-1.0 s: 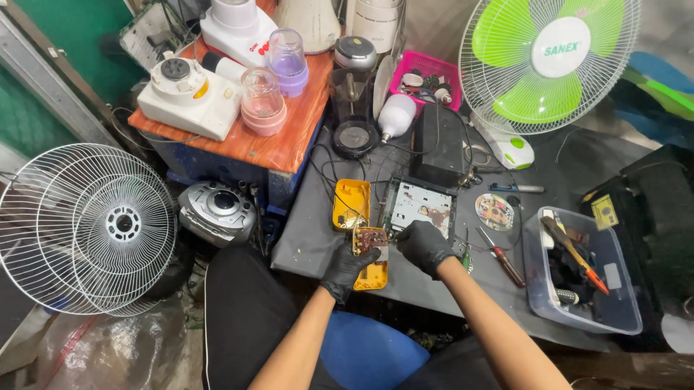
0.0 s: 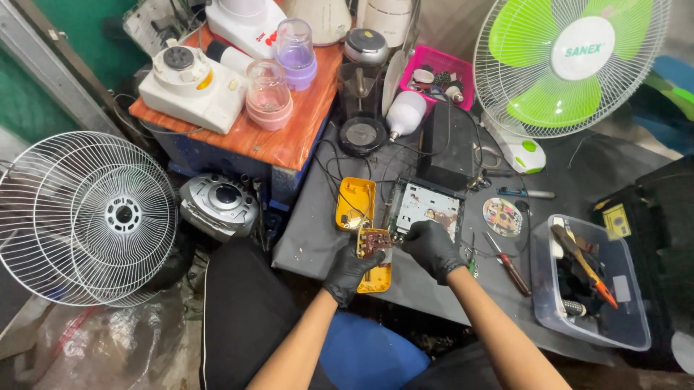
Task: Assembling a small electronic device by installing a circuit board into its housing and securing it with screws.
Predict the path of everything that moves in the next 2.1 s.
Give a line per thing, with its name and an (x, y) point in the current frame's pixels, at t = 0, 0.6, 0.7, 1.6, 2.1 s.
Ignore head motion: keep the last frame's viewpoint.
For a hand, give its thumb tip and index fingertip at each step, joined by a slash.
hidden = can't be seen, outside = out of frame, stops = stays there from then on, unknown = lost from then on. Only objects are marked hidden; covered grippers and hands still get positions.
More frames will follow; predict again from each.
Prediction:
right hand: (400, 245)/(403, 241) (406, 252)/(395, 240) (398, 245)/(396, 244) (402, 243)/(401, 246) (381, 250)/(379, 242)

